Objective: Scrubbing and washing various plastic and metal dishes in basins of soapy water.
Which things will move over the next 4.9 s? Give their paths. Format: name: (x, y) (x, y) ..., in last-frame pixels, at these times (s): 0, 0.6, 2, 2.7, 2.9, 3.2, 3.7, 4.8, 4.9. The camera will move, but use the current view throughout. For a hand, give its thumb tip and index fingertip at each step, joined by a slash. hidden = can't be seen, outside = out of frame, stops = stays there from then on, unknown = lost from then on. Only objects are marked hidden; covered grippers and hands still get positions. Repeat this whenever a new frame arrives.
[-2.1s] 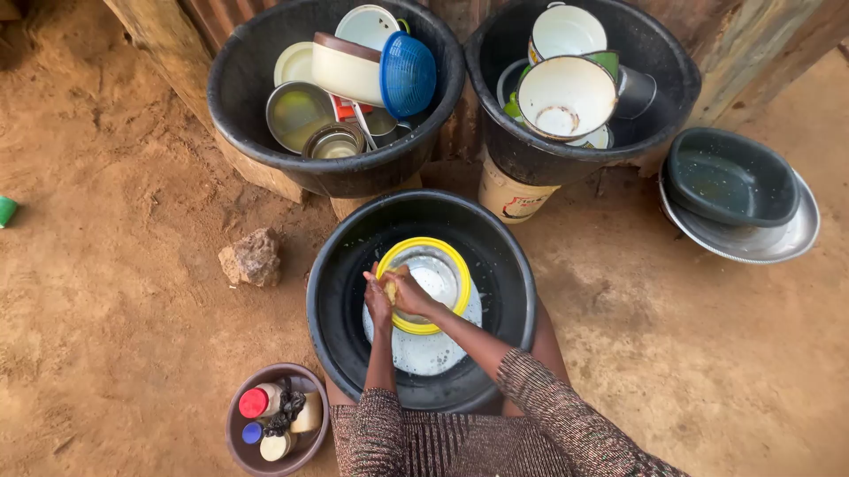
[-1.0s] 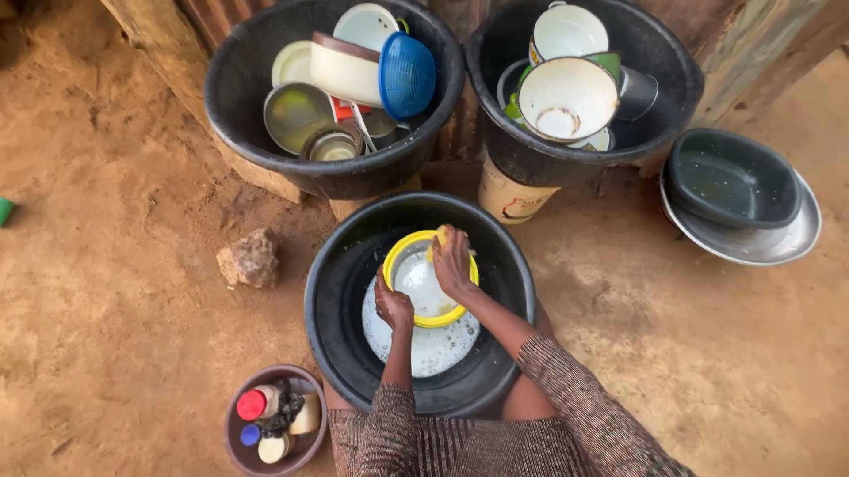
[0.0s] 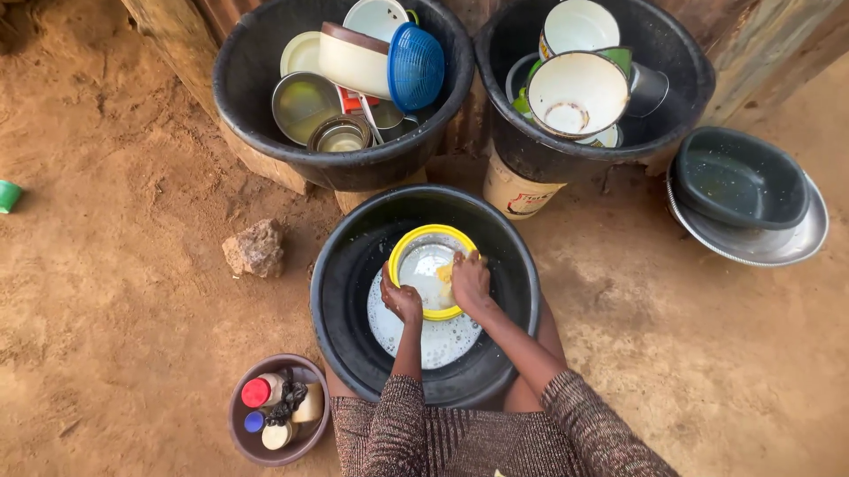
green food warmer with yellow rim: (432, 272) (440, 270) (443, 269) (445, 273) (442, 269) (443, 273) (443, 314) (535, 63) (583, 26)
yellow sponge: (448, 276) (406, 276) (411, 269) (424, 263) (435, 270) (454, 280) hidden (427, 262) (427, 262)
left hand: (402, 290)/(384, 262) (379, 270)/(390, 255) (408, 277)/(392, 259) (414, 291)/(390, 266) (451, 301)/(431, 276) (439, 308)/(430, 306) (401, 276)/(404, 279) (423, 290)/(436, 290) (420, 292)/(432, 293)
right hand: (460, 266)/(460, 254) (409, 283)/(407, 268) (408, 280)/(406, 265) (423, 281)/(418, 265) (447, 288)/(444, 281) (452, 274)/(448, 265) (456, 247)/(445, 248) (572, 102)/(557, 81) (593, 50)/(600, 21)

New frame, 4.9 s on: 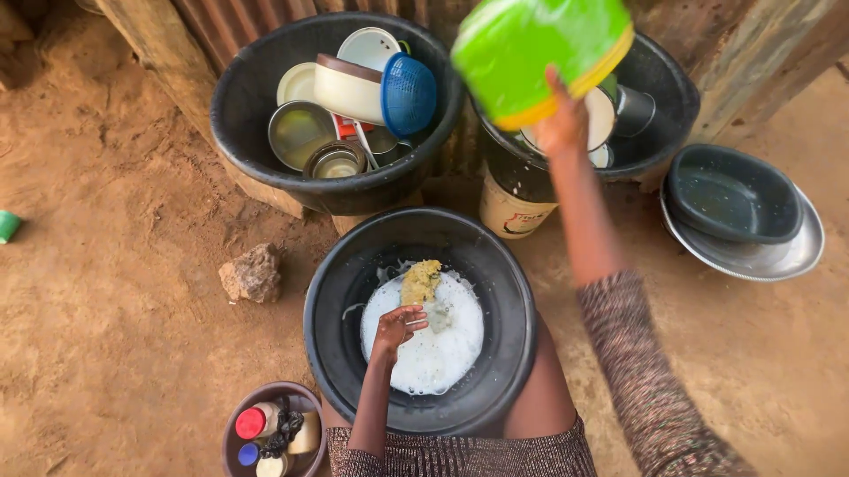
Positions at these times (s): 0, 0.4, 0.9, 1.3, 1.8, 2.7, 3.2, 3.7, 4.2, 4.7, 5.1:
green food warmer with yellow rim: (541, 53) (549, 55) (538, 80) stops
yellow sponge: (421, 281) (421, 281) (421, 281) (421, 281) (421, 281) (421, 281) (427, 343) (403, 282) (392, 281) (409, 218) (424, 228)
blue plastic colander: (409, 94) (409, 94) (409, 94) (394, 88) (413, 93) (373, 226) (378, 255) (426, 252) (422, 254) (430, 292) (414, 283)
left hand: (408, 308)/(420, 309) (401, 303)/(410, 297) (387, 296)/(396, 291) (385, 295)/(393, 288) (391, 297)/(399, 290) (340, 245)/(355, 245) (369, 263)/(366, 248) (416, 280)/(414, 264) (383, 273)/(402, 262) (410, 279)/(414, 274) (371, 272)/(388, 265)
right hand: (552, 73)/(559, 48) (506, 89)/(523, 75) (403, 158)/(406, 129) (370, 136)/(371, 100) (383, 128)/(383, 124) (400, 266)/(397, 262) (420, 343)/(414, 328) (395, 294)/(395, 267) (377, 284)/(383, 275) (396, 227)/(406, 228) (421, 218)/(410, 222)

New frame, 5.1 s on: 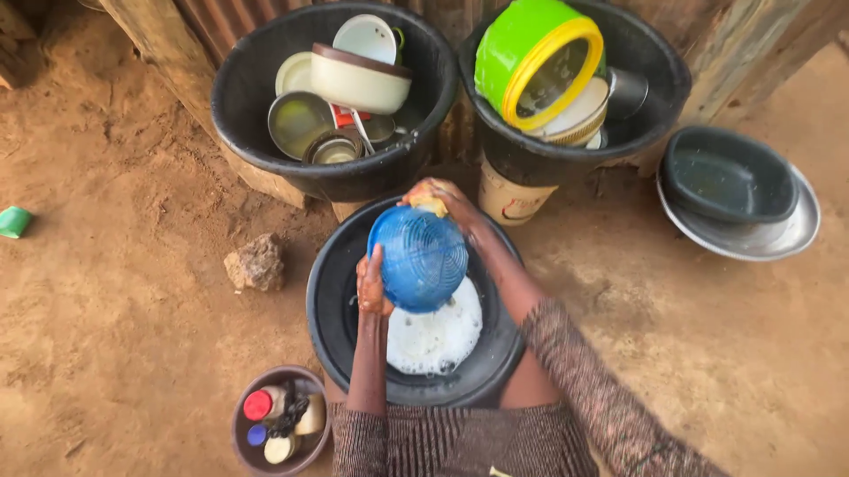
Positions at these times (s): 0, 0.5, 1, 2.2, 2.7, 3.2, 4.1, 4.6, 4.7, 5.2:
yellow sponge: (427, 203) (442, 261) (431, 216) (421, 294) (449, 255) (405, 299) (448, 368) (413, 336) (396, 321) (363, 296)
blue plastic colander: (418, 258) (399, 252) (417, 262) (393, 270) (407, 277) (414, 296) (391, 287) (413, 282) (418, 285) (437, 284)
left hand: (376, 248)/(392, 242) (381, 248)/(389, 244) (393, 253)/(404, 250) (369, 272)/(380, 270) (355, 276)/(381, 269) (372, 263)/(383, 276) (356, 286)/(349, 273) (374, 287)/(374, 274) stops
right hand: (424, 195)/(414, 199) (427, 260)/(442, 250) (441, 211)/(437, 210) (406, 301)/(406, 287) (443, 232)/(438, 230) (412, 294)/(408, 272) (467, 387)/(461, 378) (413, 332)/(394, 311) (404, 297)/(391, 276) (367, 296)/(363, 276)

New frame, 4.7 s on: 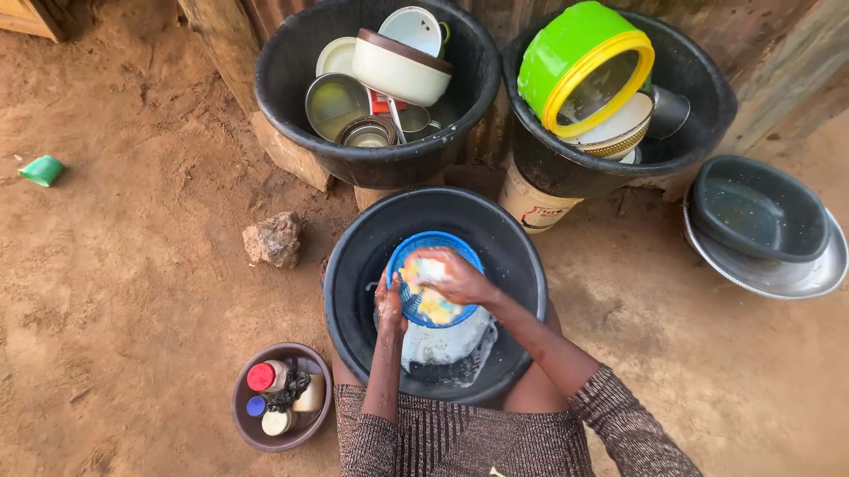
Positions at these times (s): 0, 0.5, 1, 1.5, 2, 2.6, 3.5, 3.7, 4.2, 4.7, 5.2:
yellow sponge: (430, 289) (392, 270) (414, 254) (432, 251) (409, 272) (412, 289) (435, 288) (413, 297) (419, 326) (449, 315) (439, 264)
blue plastic colander: (434, 278) (452, 280) (452, 293) (423, 275) (438, 270) (426, 265) (432, 295) (441, 283) (439, 273) (442, 288) (433, 273)
left hand: (396, 274)/(397, 261) (390, 276)/(397, 264) (419, 289)/(413, 272) (386, 273)/(382, 264) (395, 268)/(395, 258) (389, 267)/(382, 250) (393, 279)/(391, 267) (397, 282)/(397, 271) (393, 277)/(397, 268) (397, 277)/(405, 268) (389, 269)/(389, 256)
right hand: (424, 283)/(413, 262) (385, 280)/(384, 260) (408, 232)/(416, 241) (431, 233)/(438, 214) (420, 291)/(405, 273) (402, 291)/(399, 284) (441, 304)/(426, 286) (407, 304)/(405, 289) (423, 341)/(407, 330) (455, 323)/(443, 316) (442, 283)/(433, 271)

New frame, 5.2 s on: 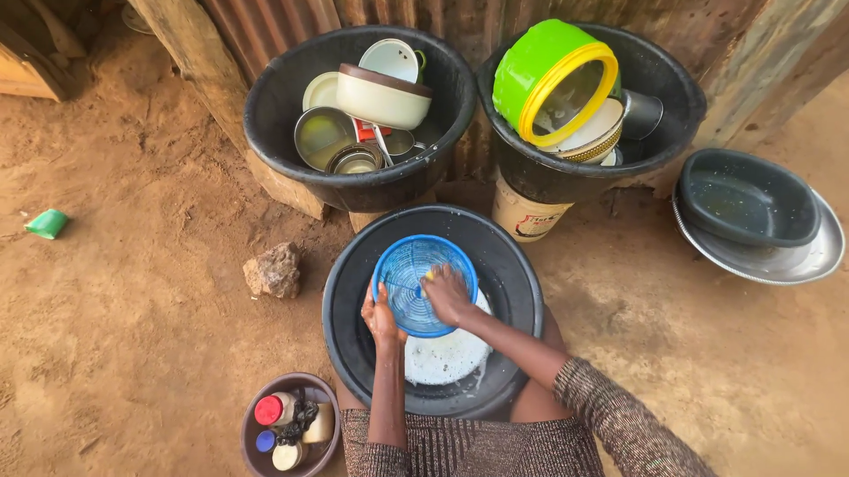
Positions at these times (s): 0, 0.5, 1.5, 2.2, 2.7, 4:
yellow sponge: (430, 276) (421, 268) (409, 274) (454, 297) (452, 289) (456, 350)
blue plastic colander: (424, 285) (423, 285) (434, 319) (411, 295) (412, 301) (652, 89)
left hand: (381, 284)/(381, 272) (384, 283)/(379, 269) (400, 297)/(400, 275) (401, 306)/(374, 286) (381, 300)/(377, 284) (403, 320)/(405, 315)
right hand: (434, 294)/(424, 283) (420, 283)/(416, 273) (412, 295)/(400, 294) (442, 301)/(447, 294) (443, 296)/(445, 282) (634, 141)/(682, 106)

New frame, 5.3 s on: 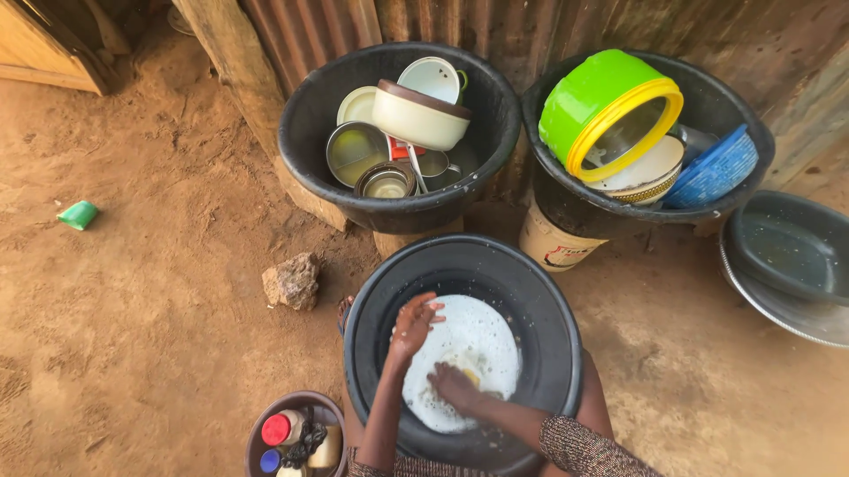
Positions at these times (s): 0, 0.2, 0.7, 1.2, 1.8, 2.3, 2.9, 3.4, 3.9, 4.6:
yellow sponge: (468, 379) (461, 341) (492, 305) (495, 305) (495, 301) (491, 310) (496, 316) (500, 313) (508, 376) (486, 306)
cream food warmer with brown rim: (421, 117) (421, 117) (427, 112) (431, 116) (444, 133) (416, 151) (420, 140) (405, 121) (428, 252) (474, 325)
green enamel mug with white inside: (428, 81) (428, 81) (428, 81) (428, 81) (457, 97) (431, 119) (418, 88) (407, 154) stops
left hand: (433, 305)/(434, 295) (423, 252)/(424, 239) (454, 116)/(448, 84) (433, 126)/(440, 99) (454, 158)/(455, 126) (434, 170)/(423, 160) (440, 124)/(424, 123) (339, 111)/(357, 116) (382, 262)/(388, 255) (468, 321)/(466, 311)
right hand: (430, 379)/(438, 363) (464, 327)/(465, 320) (467, 343)/(471, 319) (477, 342)/(472, 323) (473, 335)/(472, 319) (479, 336)/(467, 319) (484, 342)/(471, 322) (487, 329)/(477, 313) (487, 390)/(481, 371) (479, 324)/(469, 310)

